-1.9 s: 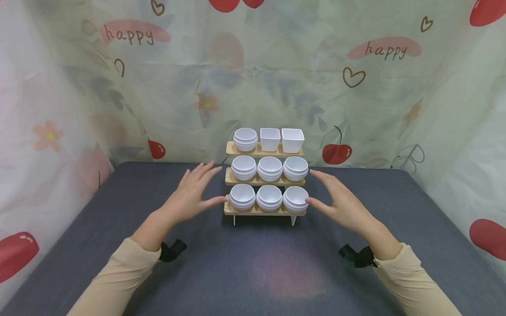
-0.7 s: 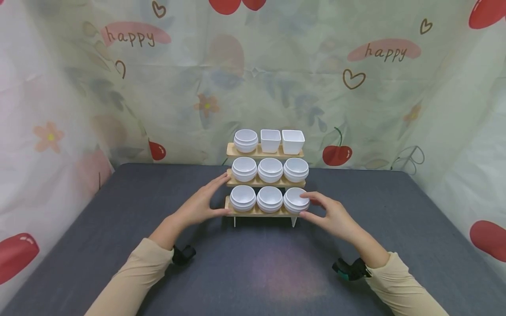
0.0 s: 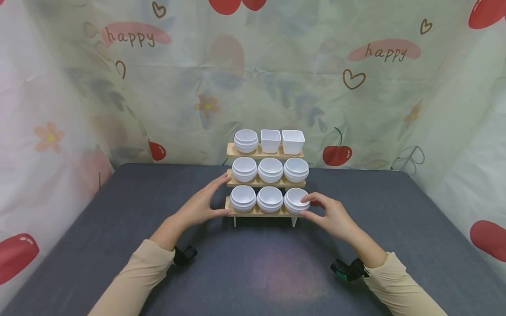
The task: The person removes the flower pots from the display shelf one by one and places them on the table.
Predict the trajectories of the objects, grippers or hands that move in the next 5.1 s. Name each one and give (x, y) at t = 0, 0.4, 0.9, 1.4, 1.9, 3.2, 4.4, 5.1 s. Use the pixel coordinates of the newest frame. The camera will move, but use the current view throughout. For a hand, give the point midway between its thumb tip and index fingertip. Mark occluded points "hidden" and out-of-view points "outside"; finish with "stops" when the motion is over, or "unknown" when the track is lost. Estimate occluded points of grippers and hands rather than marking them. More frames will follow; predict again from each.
round white flower pot: (296, 200) (297, 200) (299, 199) (295, 201) (288, 208) (262, 234) (243, 241) (233, 242)
right hand: (300, 207) (300, 207) (302, 206) (300, 208) (292, 214) (268, 238) (249, 245) (240, 244)

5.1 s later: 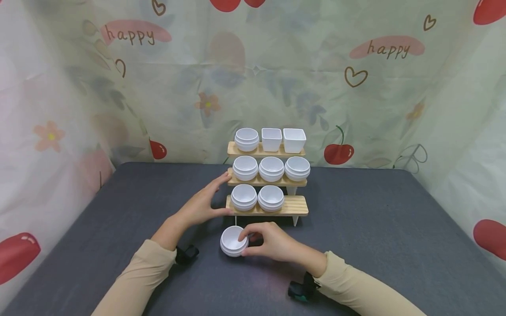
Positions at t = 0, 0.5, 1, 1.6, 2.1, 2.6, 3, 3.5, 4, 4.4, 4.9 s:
right hand: (241, 243) (236, 243) (235, 243) (235, 243) (241, 236) (255, 224) (273, 210) (283, 202) (278, 200) stops

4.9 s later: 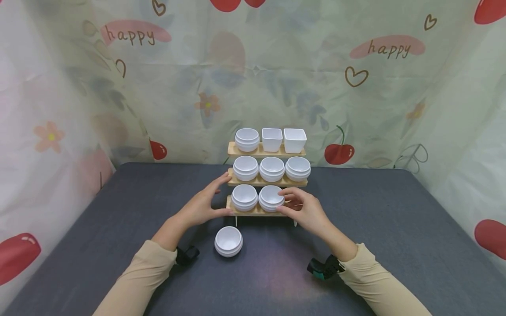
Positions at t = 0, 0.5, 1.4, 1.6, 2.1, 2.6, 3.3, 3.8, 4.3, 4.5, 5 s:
round white flower pot: (271, 198) (273, 198) (273, 204) (272, 206) (271, 211) (269, 215) (266, 223) (263, 229) (261, 234) (260, 236) (259, 239)
right hand: (276, 200) (278, 201) (279, 206) (278, 208) (277, 212) (276, 216) (273, 224) (270, 229) (268, 235) (267, 236) (266, 239)

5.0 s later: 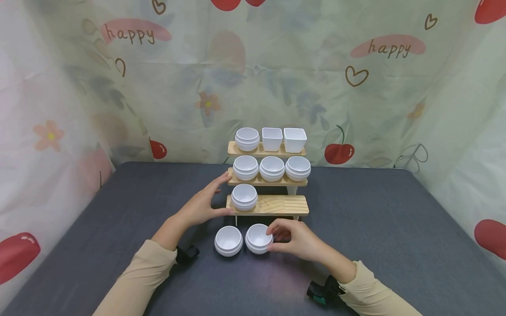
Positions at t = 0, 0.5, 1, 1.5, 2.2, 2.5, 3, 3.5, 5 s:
right hand: (266, 238) (266, 240) (266, 241) (265, 241) (268, 225) (268, 212) (261, 200) (252, 197) (253, 198)

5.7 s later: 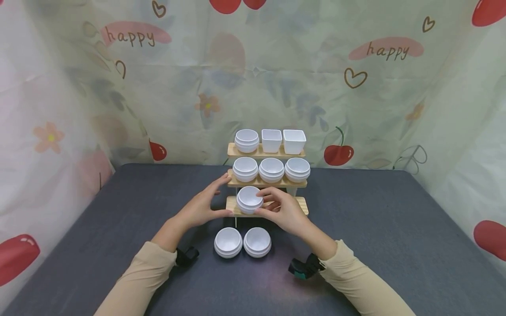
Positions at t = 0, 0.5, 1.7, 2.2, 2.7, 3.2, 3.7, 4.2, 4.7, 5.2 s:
round white flower pot: (250, 200) (252, 201) (262, 205) (265, 206) (269, 210) (272, 214) (275, 217) (277, 219) (279, 221) (281, 224)
right hand: (256, 202) (258, 203) (267, 207) (272, 209) (276, 212) (279, 216) (281, 219) (283, 221) (285, 223) (288, 225)

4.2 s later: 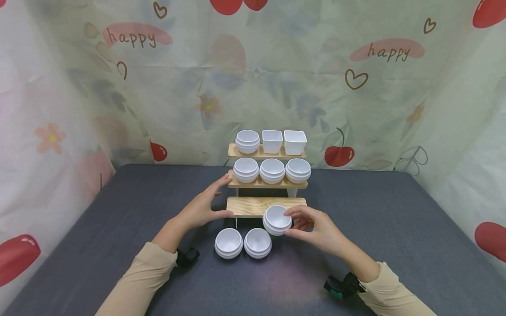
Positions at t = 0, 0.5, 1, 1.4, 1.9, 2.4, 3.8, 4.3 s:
round white flower pot: (277, 220) (280, 222) (282, 225) (284, 227) (285, 231) (287, 235) (287, 240) (287, 241)
right hand: (284, 222) (286, 224) (289, 226) (290, 229) (291, 231) (293, 235) (294, 240) (294, 241)

